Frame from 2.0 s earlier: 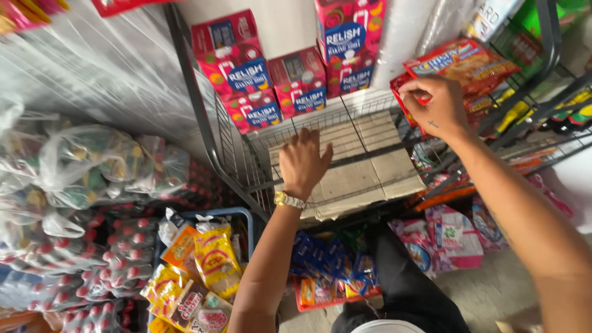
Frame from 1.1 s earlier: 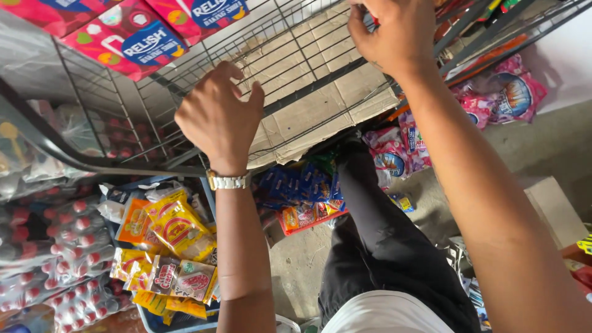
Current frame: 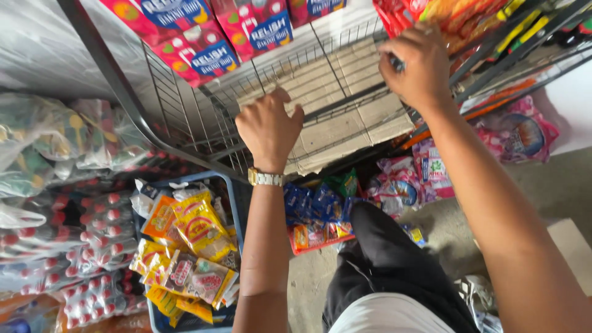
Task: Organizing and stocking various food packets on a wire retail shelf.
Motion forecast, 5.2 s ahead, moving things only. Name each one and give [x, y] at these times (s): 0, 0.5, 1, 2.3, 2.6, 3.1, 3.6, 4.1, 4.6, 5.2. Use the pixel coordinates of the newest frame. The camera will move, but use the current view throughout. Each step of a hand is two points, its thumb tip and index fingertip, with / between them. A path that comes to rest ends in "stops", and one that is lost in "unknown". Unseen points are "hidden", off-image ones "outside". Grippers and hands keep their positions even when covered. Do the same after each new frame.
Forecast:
red Crispy Fry packet: [453, 15] [453, 15] outside outside outside outside outside hidden hidden hidden
left hand: [298, 106]/[284, 103] [296, 111]/[281, 110] [297, 111]/[284, 109] [364, 65]/[354, 67] [398, 23]/[380, 51] outside unknown
right hand: [385, 54]/[385, 54] [402, 46]/[405, 38] outside [466, 3]/outside [467, 10]/outside outside unknown

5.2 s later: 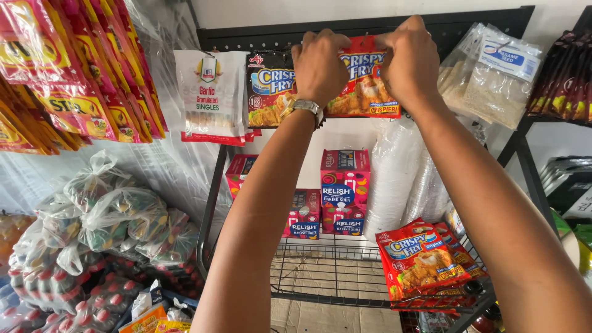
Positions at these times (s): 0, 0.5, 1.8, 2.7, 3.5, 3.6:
red Crispy Fry packet: [363, 78] [365, 80] [355, 108] stops
red Crispy Fry packet: [422, 259] [422, 259] [422, 259] [424, 254] [422, 237] [419, 224]
left hand: [334, 59]/[346, 45] [341, 78]/[338, 64] [398, 219]/[404, 210] [397, 231]/[390, 226] [403, 209]/[401, 199] [390, 199]/[400, 199]
right hand: [391, 49]/[378, 43] [375, 88]/[368, 66] unknown

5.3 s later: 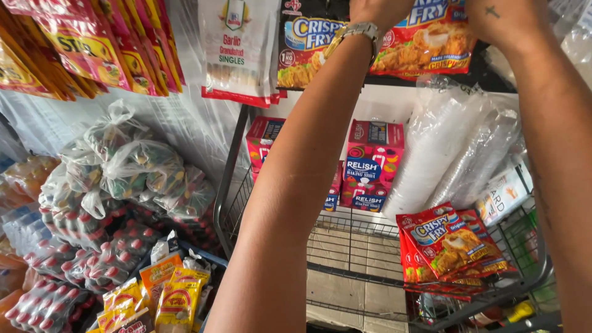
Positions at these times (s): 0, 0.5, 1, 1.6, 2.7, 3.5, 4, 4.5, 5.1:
red Crispy Fry packet: [448, 241] [448, 241] [448, 241] [448, 241] [458, 251] [481, 237] [474, 240] stops

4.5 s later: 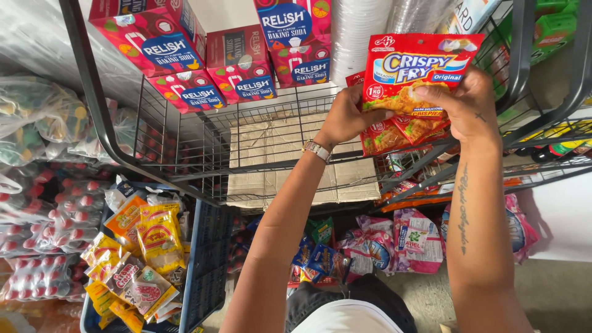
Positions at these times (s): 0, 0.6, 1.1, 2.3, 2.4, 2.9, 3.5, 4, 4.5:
red Crispy Fry packet: [416, 76] [415, 76] [400, 79] hidden hidden hidden outside outside outside
left hand: [390, 115]/[390, 97] [389, 112]/[389, 99] [386, 93]/[380, 73] unknown
right hand: [422, 92]/[428, 71] [410, 99]/[416, 72] [416, 74]/[465, 10] unknown

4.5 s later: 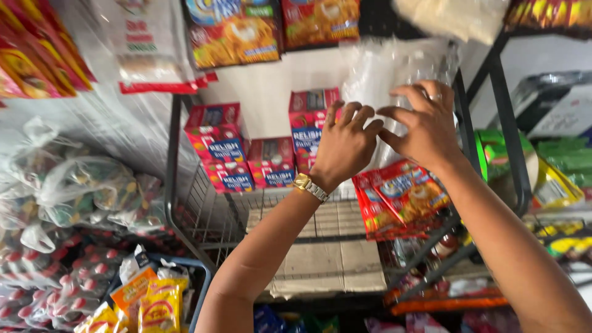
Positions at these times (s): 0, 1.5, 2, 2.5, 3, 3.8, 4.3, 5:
red Crispy Fry packet: [409, 191] [399, 176] [391, 191] [391, 191] [388, 188] [386, 188] [383, 203] [399, 217]
light blue Hand Guard glove box: [434, 148] [434, 148] [434, 148] [429, 135] [433, 139] [488, 164] [428, 205] [411, 189]
left hand: [371, 133]/[378, 122] [370, 184]/[369, 184] [371, 198]/[370, 185] [370, 197]/[371, 188] [369, 196]/[370, 189] [368, 194]/[369, 189] [370, 197]/[370, 187] [388, 218]/[383, 168]
right hand: [382, 132]/[380, 116] [409, 185]/[419, 158] [401, 199]/[405, 188] [418, 148]/[430, 142] [442, 164]/[447, 158] [509, 190]/[516, 181] [451, 220]/[453, 207] [421, 222]/[439, 189]

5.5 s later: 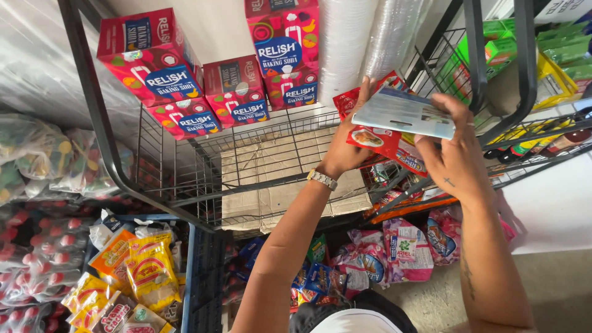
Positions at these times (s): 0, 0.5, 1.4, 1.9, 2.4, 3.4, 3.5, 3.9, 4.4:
red Crispy Fry packet: [388, 146] [396, 144] [400, 141] [400, 140] [398, 141] [398, 140] [399, 141] [399, 139] [393, 129]
light blue Hand Guard glove box: [403, 113] [503, 39] [472, 1] outside [455, 17] [436, 36] [436, 37] [437, 38] [437, 32]
left hand: [379, 134]/[373, 81] [386, 142]/[391, 106] [388, 137]/[391, 116] [389, 139]/[390, 117] [387, 140]/[391, 119] [386, 141]/[389, 119] [384, 143]/[389, 119] [385, 143]/[388, 119] [375, 132]/[382, 116]
right hand: [416, 137]/[430, 107] [522, 57]/[533, 33] outside [467, 4]/outside [465, 5]/outside [455, 54]/outside [454, 56]/outside [448, 67]/[482, 10] [446, 65]/[459, 50]

